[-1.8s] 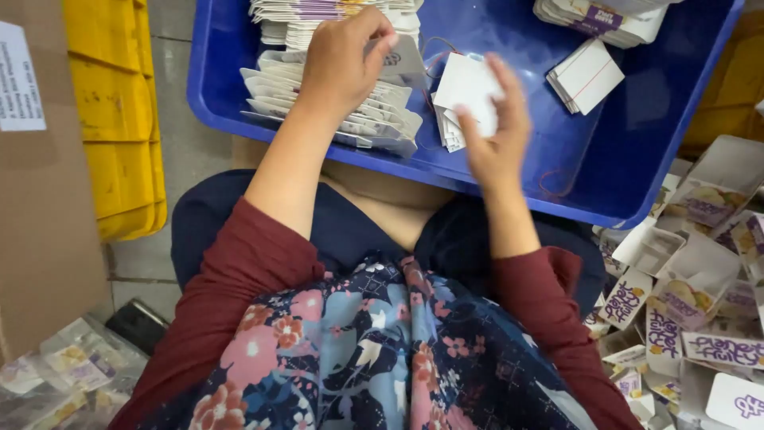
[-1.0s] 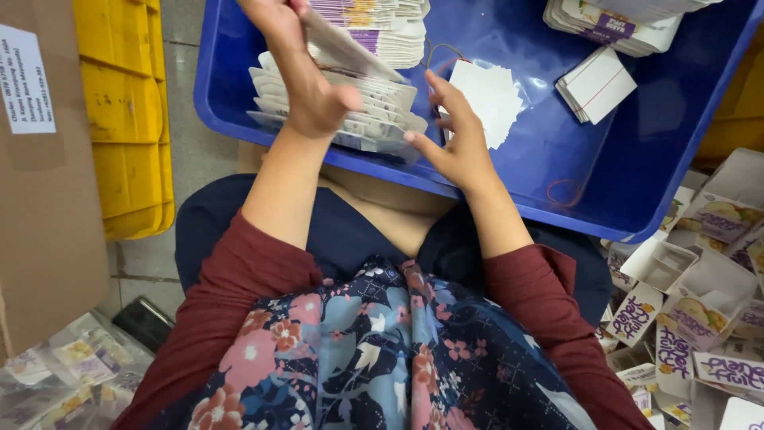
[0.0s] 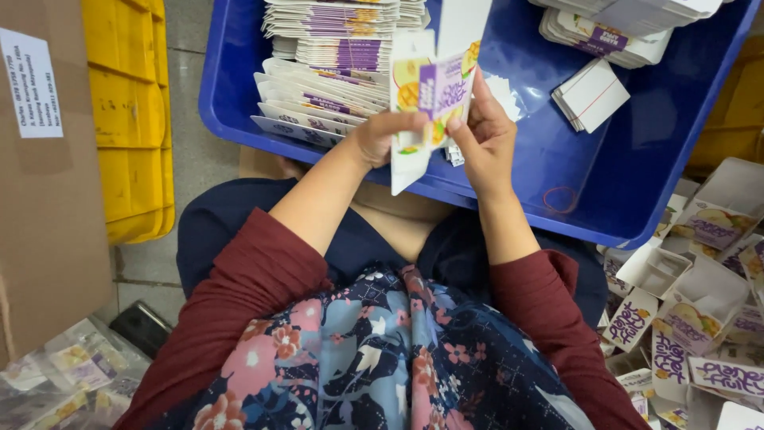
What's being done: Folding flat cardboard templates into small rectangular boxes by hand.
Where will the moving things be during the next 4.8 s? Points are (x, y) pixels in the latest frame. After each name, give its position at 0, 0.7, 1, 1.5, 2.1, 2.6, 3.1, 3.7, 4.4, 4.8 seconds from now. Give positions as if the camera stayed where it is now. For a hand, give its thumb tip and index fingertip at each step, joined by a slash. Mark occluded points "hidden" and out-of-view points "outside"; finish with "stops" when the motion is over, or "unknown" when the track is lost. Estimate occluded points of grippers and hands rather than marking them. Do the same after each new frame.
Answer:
white and purple fruit-print carton: (434, 90) (471, 91) (467, 98) (461, 89) (459, 98) (462, 126) (447, 138) (442, 143) stops
left hand: (421, 125)/(447, 104) (444, 127)/(455, 81) (448, 126)/(457, 99) (444, 110)/(453, 101) (453, 104)/(445, 50) (457, 131)/(466, 67) (441, 123)/(456, 79) (439, 131)/(456, 75) (442, 134)/(471, 62) (440, 136)/(472, 61)
right hand: (449, 123)/(473, 71) (495, 117)/(474, 99) (516, 114)/(464, 98) (459, 120)/(472, 100) (459, 123)/(460, 109) (498, 110)/(485, 99) (502, 105)/(543, 62) (492, 113)/(482, 84) (499, 106)/(482, 85) (490, 109)/(478, 86)

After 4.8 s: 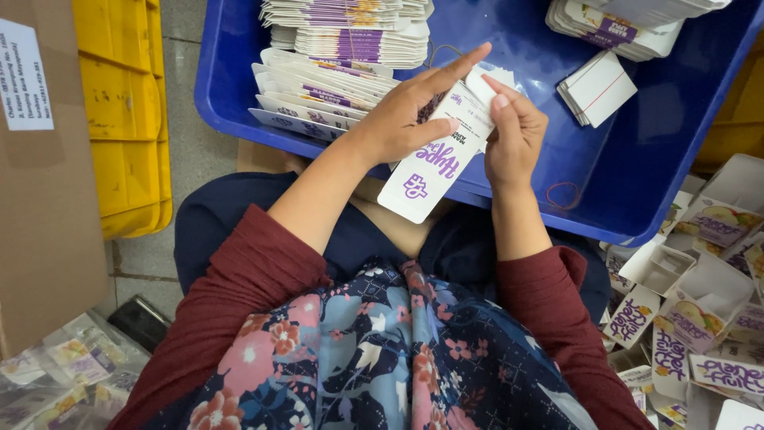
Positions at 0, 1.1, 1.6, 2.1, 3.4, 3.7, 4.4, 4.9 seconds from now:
white and purple fruit-print carton: (444, 139) (450, 143) (450, 144) (455, 146) (510, 79) (451, 61) (445, 68) (451, 93)
small white cardboard insert: hidden hidden hidden hidden hidden (495, 95) (521, 47) (497, 114)
left hand: (447, 132)/(482, 54) (451, 139)/(491, 63) (447, 136)/(484, 82) (470, 137)/(485, 91) (457, 107)/(446, 26) (451, 76)/(438, 33) (437, 60)/(436, 37) (435, 79)/(446, 81)
right hand: (498, 104)/(486, 80) (499, 108)/(492, 86) (476, 124)/(488, 91) (477, 123)/(498, 107) (478, 132)/(500, 101) (482, 113)/(518, 57) (531, 82)/(526, 67) (479, 135)/(486, 77)

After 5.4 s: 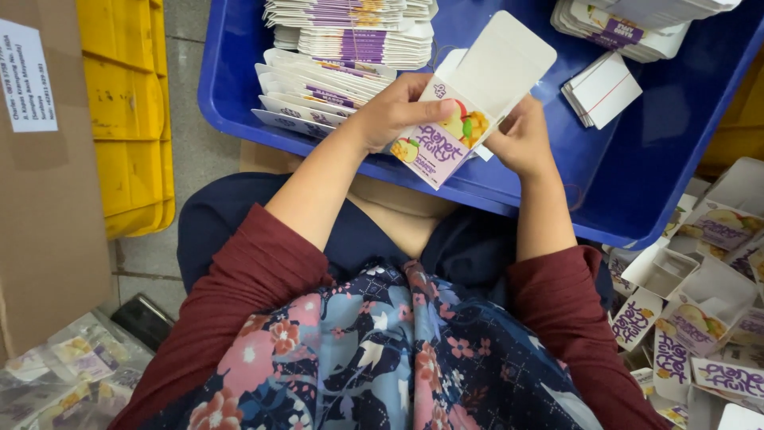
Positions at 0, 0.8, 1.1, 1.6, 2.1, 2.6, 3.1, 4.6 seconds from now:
white and purple fruit-print carton: (460, 117) (444, 105) (444, 97) (442, 74) (459, 44) (463, 60) (465, 66) (483, 89)
small white cardboard insert: (521, 105) (551, 91) (498, 117) (498, 107) (506, 89) (493, 111) (487, 120) hidden
left hand: (447, 111)/(458, 103) (453, 110)/(445, 63) (450, 130)/(460, 55) (457, 105)/(400, 1) (439, 55)/outside (445, 65)/outside (449, 69)/outside (467, 96)/(459, 29)
right hand: (475, 127)/(480, 101) (540, 104)/(551, 65) (477, 134)/(483, 95) (484, 127)/(489, 96) (511, 116)/(522, 71) (506, 128)/(509, 98) (502, 142)/(499, 108) (499, 109)/(501, 101)

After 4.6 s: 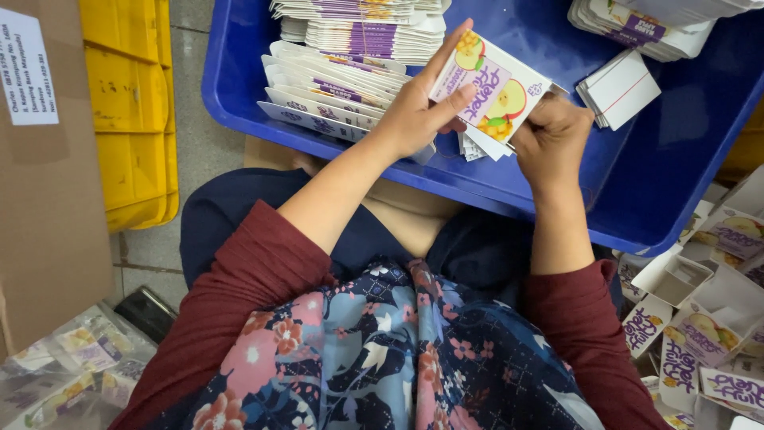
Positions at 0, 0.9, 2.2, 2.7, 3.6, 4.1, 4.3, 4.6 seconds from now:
white and purple fruit-print carton: (489, 86) (485, 67) hidden hidden hidden hidden hidden hidden
white and purple fruit-print carton: hidden hidden hidden hidden (451, 226) (438, 256) (431, 229) (434, 267)
left hand: (473, 93)/(466, 24) (453, 59)/(444, 31) (344, 102)/(350, 106) (352, 118)/(351, 113) (408, 218)/(417, 214) (429, 242)/(427, 210) (411, 209)/(427, 213) (439, 223)/(446, 236)

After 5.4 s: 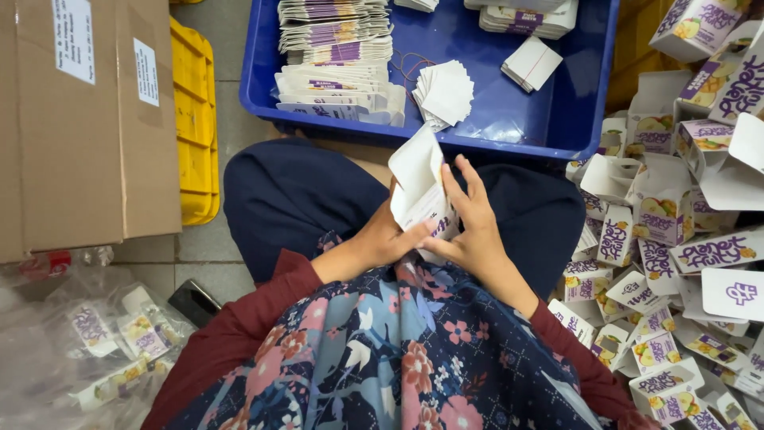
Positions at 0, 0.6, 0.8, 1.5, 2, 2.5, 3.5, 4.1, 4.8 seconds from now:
white and purple fruit-print carton: (423, 193) (442, 204) (442, 211) (441, 226) (433, 229) (433, 226) (398, 196) (404, 205) (386, 185)
left hand: (437, 224)/(425, 176) (432, 220)/(425, 172) (432, 225)/(429, 193) (432, 252)/(434, 222) (430, 262)/(425, 210) (428, 260)/(436, 221) (369, 174)/(370, 155) (391, 241)/(399, 196) (370, 211)/(386, 181)
right hand: (414, 236)/(448, 163) (423, 236)/(469, 171) (421, 240)/(460, 194) (477, 266)/(463, 222) (463, 243)/(454, 231) (455, 242)/(448, 233) (439, 224)/(429, 208) (411, 210)/(419, 175) (436, 131)/(441, 66)

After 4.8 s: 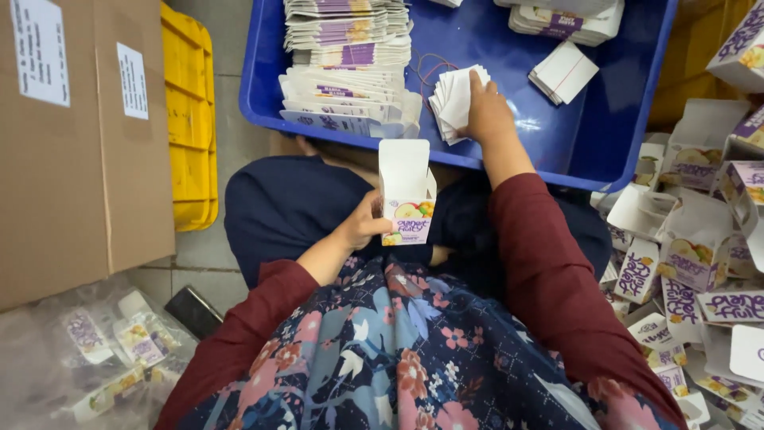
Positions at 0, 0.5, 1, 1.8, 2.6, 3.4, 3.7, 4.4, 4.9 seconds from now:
white and purple fruit-print carton: (407, 203) (409, 202) (414, 203) (413, 201) (409, 196) (416, 203) (414, 201) (413, 181) (426, 203)
small white cardboard insert: (463, 103) (470, 91) (507, 186) (447, 221) (432, 217) hidden hidden hidden hidden
left hand: (389, 230)/(407, 199) (391, 228)/(408, 199) (405, 235)/(402, 195) (402, 194)/(390, 162) (397, 173)/(394, 156) (396, 179)/(401, 169) (394, 176)/(398, 166) (384, 169)/(388, 154) (402, 183)/(409, 168)
right hand: (462, 141)/(473, 72) (460, 114)/(481, 72) (492, 207)/(521, 158) (454, 227)/(443, 208) (436, 230)/(433, 206) (438, 217)/(436, 209) (434, 218)/(433, 209) (447, 227)/(441, 189) (452, 212)/(453, 210)

